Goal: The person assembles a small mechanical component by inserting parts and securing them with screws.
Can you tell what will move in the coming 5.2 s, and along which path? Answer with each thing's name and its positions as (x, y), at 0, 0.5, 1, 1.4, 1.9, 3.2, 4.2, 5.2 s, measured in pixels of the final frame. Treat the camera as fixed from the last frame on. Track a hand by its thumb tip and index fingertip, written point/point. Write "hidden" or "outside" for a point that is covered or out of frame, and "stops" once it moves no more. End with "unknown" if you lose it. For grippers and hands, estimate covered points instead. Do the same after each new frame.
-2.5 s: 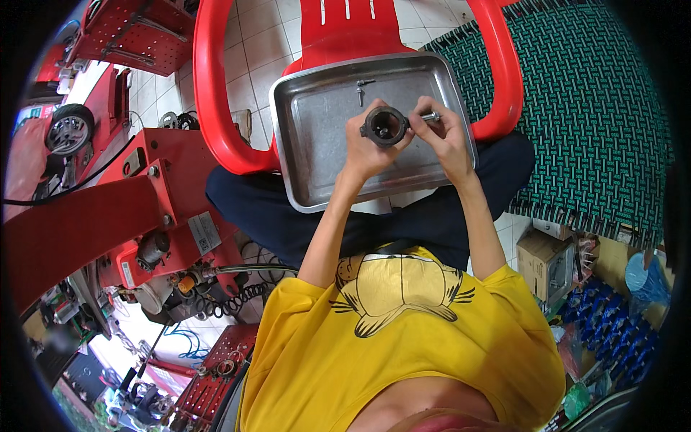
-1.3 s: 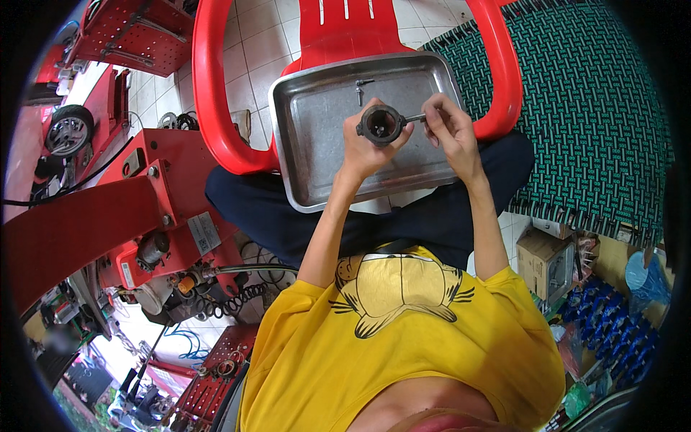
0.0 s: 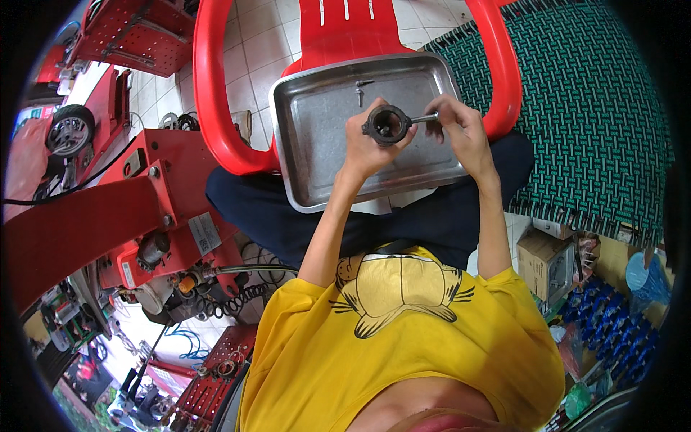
cylindrical metal puller tool: (387, 124) (379, 123) (363, 117) (360, 101) (355, 110) (344, 118) (331, 113) (316, 103)
long steel bolt: (424, 119) (440, 109) (396, 117) (396, 117) (395, 119) (396, 113) (395, 112) (392, 109)
hex-head steel bolt: hidden hidden (410, 127) (407, 127) (410, 126) (404, 122) (403, 131) (396, 124)
left hand: (414, 129)/(393, 126) (409, 127)/(390, 126) (398, 126)/(379, 120) (385, 118)/(363, 95) (370, 128)/(336, 104) (345, 143)/(313, 134) (330, 136)/(303, 123) (334, 113)/(301, 103)
right hand: (422, 118)/(425, 113) (435, 109)/(439, 99) (409, 130)/(412, 120) (410, 118)/(414, 109) (408, 121)/(414, 110) (406, 122)/(409, 104) (408, 118)/(412, 109) (403, 133)/(405, 113)

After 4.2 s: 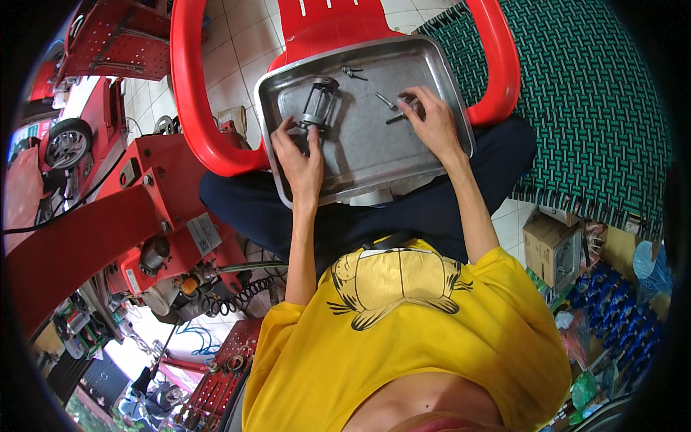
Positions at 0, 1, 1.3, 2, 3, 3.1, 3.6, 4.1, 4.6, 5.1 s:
cylindrical metal puller tool: (318, 106) (304, 96) (303, 95) (335, 105) (361, 107) (361, 106) (363, 105) (364, 106) (364, 107) (371, 124)
long steel bolt: (384, 100) (381, 98) (379, 99) (385, 95) (376, 64) stops
hex-head steel bolt: (396, 119) (388, 112) (388, 114) (388, 111) (409, 94) (411, 92) (381, 100) (382, 99) (383, 98) (387, 114)
left hand: (320, 129)/(291, 118) (323, 104)/(289, 97) (314, 105)/(293, 93) (339, 100)/(341, 97) (375, 119)/(351, 93) (375, 120)/(351, 93) (376, 118)/(351, 99) (378, 120)/(353, 100) (378, 124)/(354, 101) (386, 141)/(373, 116)
right hand: (400, 105)/(404, 96) (397, 121)/(397, 100) (397, 119)/(397, 102) (397, 113)/(400, 103) (408, 97)/(414, 88) (409, 97)/(415, 88) (385, 106)/(390, 94) (385, 105)/(391, 95) (384, 107)/(389, 94) (392, 121)/(392, 108)

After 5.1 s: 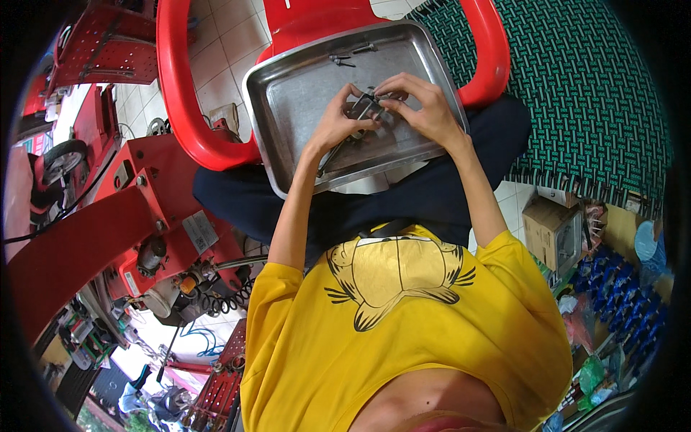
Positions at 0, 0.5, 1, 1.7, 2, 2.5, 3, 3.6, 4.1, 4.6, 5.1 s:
right hand: (382, 106)/(381, 92) (381, 108)/(376, 98) (388, 100)/(379, 92) (379, 111)/(382, 88) (383, 105)/(384, 89) (388, 100)/(385, 77) (382, 109)/(381, 83) (384, 104)/(383, 76) (387, 97)/(382, 78) stops

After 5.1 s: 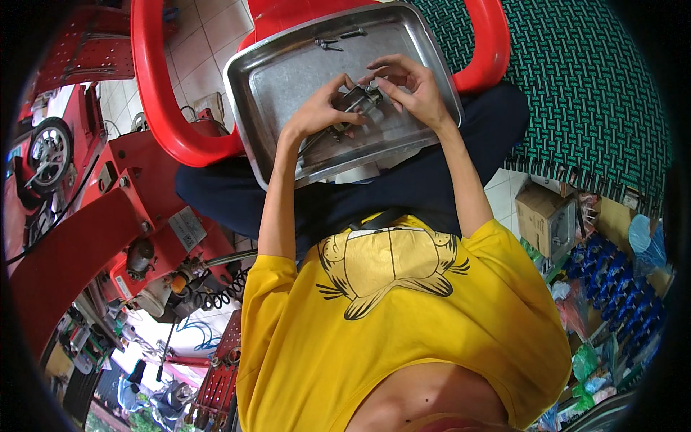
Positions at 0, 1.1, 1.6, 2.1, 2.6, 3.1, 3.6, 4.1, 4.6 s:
hex-head steel bolt: (373, 85) (373, 84) (368, 83) (358, 74) (360, 75) (360, 76) (361, 74) stops
right hand: (376, 85)/(370, 66) (373, 89)/(368, 67) (366, 88)/(360, 70) (362, 75)/(356, 59) (364, 72)/(357, 57) (365, 70)/(361, 54) (362, 74)/(357, 55) (364, 73)/(358, 56) (365, 68)/(361, 53)

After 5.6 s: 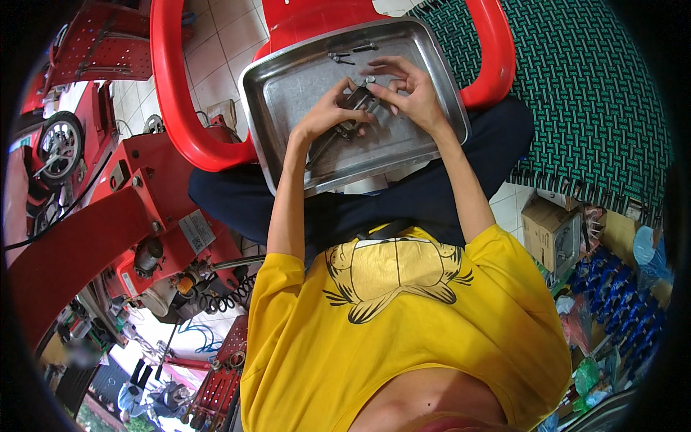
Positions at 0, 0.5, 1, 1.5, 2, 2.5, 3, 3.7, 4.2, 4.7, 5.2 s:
cylindrical metal puller tool: (356, 104) (357, 103) (358, 103) (359, 104) (361, 105) (360, 111) (359, 113) (348, 117) (349, 106) stops
hex-head steel bolt: (369, 81) (370, 83) (371, 83) (373, 83) (376, 86) (377, 95) (381, 99) (369, 103) (375, 95) (369, 86) (372, 94)
left hand: (369, 119)/(365, 94) (371, 120)/(362, 97) (370, 120)/(362, 97) (370, 121)/(364, 97) (371, 122)/(363, 99) (370, 128)/(365, 101) (368, 133)/(368, 102) (354, 132)/(352, 102) (360, 120)/(354, 89) stops
right hand: (371, 90)/(373, 64) (372, 89)/(374, 63) (375, 85)/(373, 62) (377, 80)/(376, 63) (373, 87)/(372, 64) (369, 98)/(367, 74) (369, 108)/(367, 81) (369, 113)/(365, 83) (370, 106)/(368, 77) (370, 97)/(370, 72) (371, 103)/(371, 72)

